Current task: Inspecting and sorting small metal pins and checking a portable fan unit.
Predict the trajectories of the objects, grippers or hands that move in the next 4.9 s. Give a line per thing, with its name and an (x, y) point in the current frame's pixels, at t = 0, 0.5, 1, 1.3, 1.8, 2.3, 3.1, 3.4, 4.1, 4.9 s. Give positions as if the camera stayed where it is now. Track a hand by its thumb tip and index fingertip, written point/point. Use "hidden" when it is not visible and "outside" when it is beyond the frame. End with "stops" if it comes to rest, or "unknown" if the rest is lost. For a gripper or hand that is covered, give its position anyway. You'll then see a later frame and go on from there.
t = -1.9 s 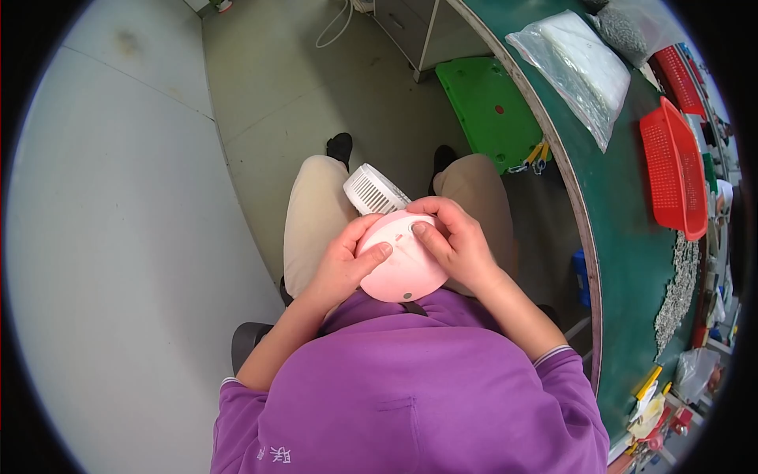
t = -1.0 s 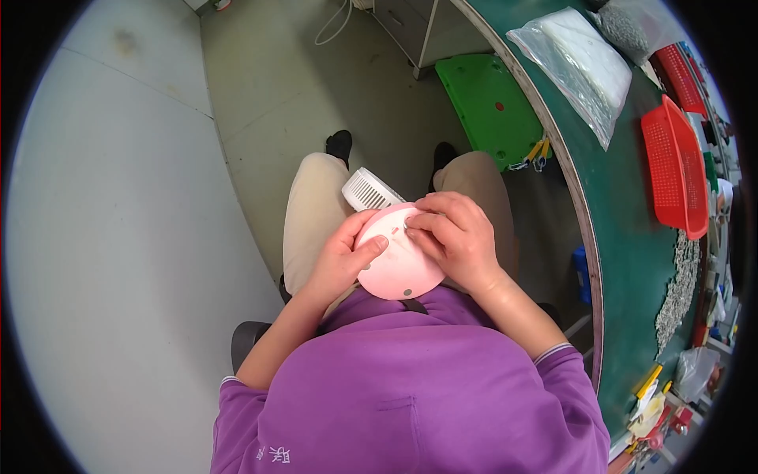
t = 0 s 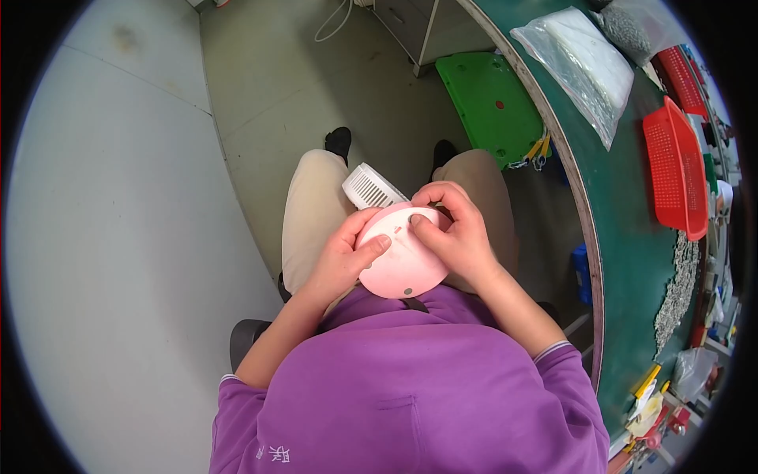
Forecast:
left hand: (387, 237)/(387, 212) (389, 238)/(390, 213) (390, 237)/(391, 214) (384, 244)/(385, 220) (382, 238)/(382, 214) (389, 236)/(386, 221) (385, 253)/(383, 238) (385, 258)/(381, 237) (389, 267)/(379, 243) (382, 267)/(382, 242)
right hand: (417, 219)/(421, 207) (420, 220)/(419, 204) (415, 220)/(415, 202) (411, 227)/(408, 203) (423, 225)/(417, 198) (408, 233)/(414, 210) (409, 249)/(419, 226) (406, 257)/(409, 233) (406, 263)/(408, 237) (397, 265)/(407, 242)

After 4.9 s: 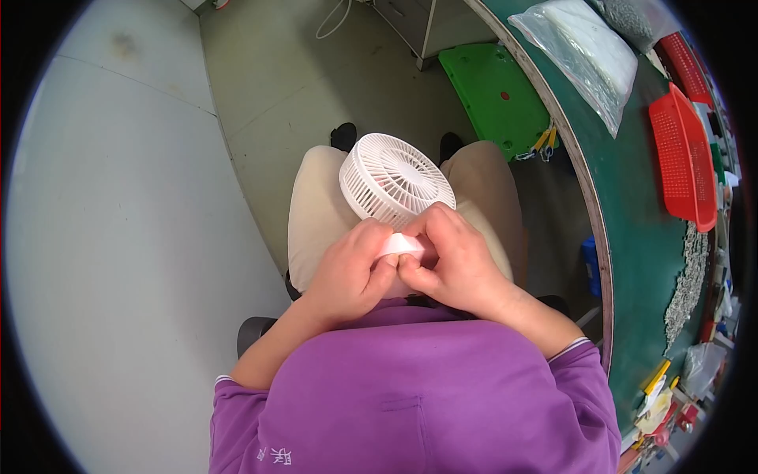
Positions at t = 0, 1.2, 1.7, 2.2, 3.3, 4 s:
pink and white portable fan: (398, 214) (391, 229) (397, 232) (403, 235) stops
left hand: (390, 261)/(389, 236) (377, 225)/(371, 222) (354, 212)/(361, 208) (356, 232)/(365, 215) (359, 233)/(366, 219) (370, 236)/(366, 228)
right hand: (405, 260)/(415, 236) (450, 209)/(430, 196) (432, 238)/(424, 208) (435, 244)/(427, 221) unknown

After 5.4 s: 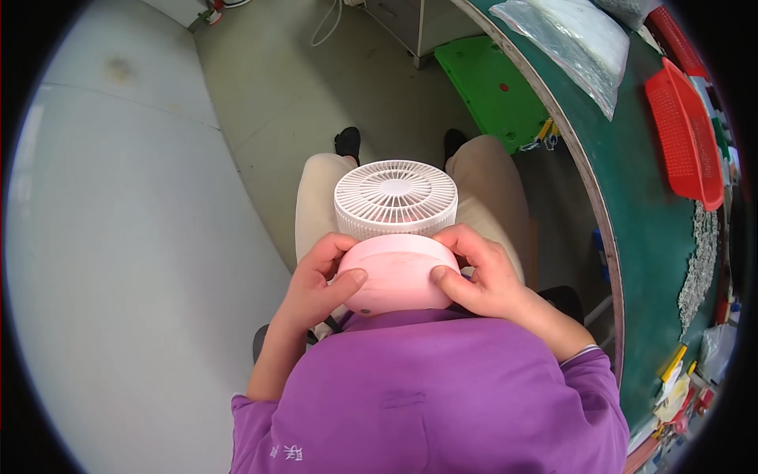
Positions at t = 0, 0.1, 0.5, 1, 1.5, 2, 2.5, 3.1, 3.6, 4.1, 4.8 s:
pink and white portable fan: (397, 235) (397, 235) (396, 238) (397, 237) (397, 237) (397, 239) (396, 239) (398, 240) (396, 241) (398, 220) (418, 178)
left hand: (363, 275)/(360, 251) (361, 273)/(361, 250) (356, 274)/(361, 252) (358, 268)/(361, 248) (364, 266)/(363, 249) (355, 271)/(358, 247) (353, 274)/(359, 251) (358, 272)/(359, 250) (353, 279)/(357, 248) (352, 306)/(355, 282) (369, 287)/(377, 288)
right hand: (436, 273)/(433, 250) (436, 271)/(434, 250) (433, 275)/(432, 252) (430, 274)/(430, 252) (434, 270)/(434, 249) (430, 277)/(430, 253) (429, 278)/(427, 253) (433, 277)/(431, 252) (426, 281)/(424, 255) (453, 280)/(433, 286) (421, 279)/(400, 229)

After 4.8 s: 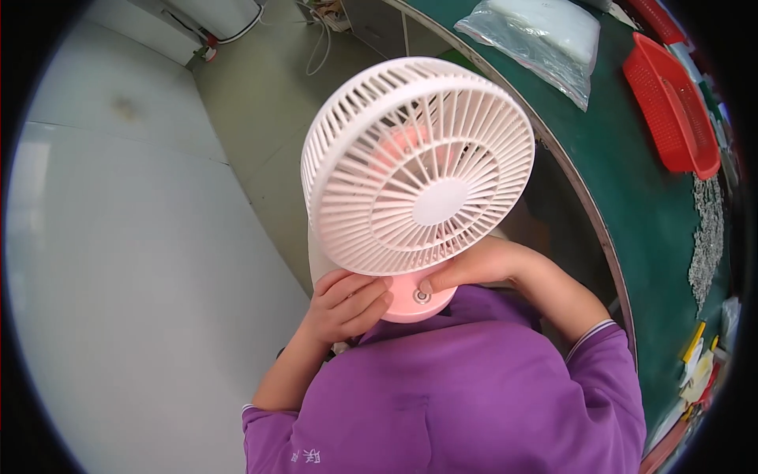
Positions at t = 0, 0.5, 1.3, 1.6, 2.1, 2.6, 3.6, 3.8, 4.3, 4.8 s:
pink and white portable fan: (416, 193) (401, 201) (397, 195) (396, 197) (396, 196) (396, 196) (397, 198) (396, 199) (389, 199) (343, 219)
left hand: (381, 299)/(388, 298) (395, 282)/(397, 268) (405, 284)/(398, 260) (404, 284)/(397, 263) (404, 282)/(397, 262) (403, 283)/(395, 264) (402, 282)/(393, 267) (399, 282)/(393, 269) (397, 282)/(393, 267) (360, 282)/(353, 268)
right hand: (428, 286)/(405, 242) (425, 265)/(406, 233) (425, 259)/(407, 232) (424, 260)/(404, 231) (424, 259)/(400, 230) (422, 262)/(398, 231) (422, 264)/(401, 237) (422, 265)/(403, 237) (418, 264)/(402, 229) (411, 309)/(392, 251)

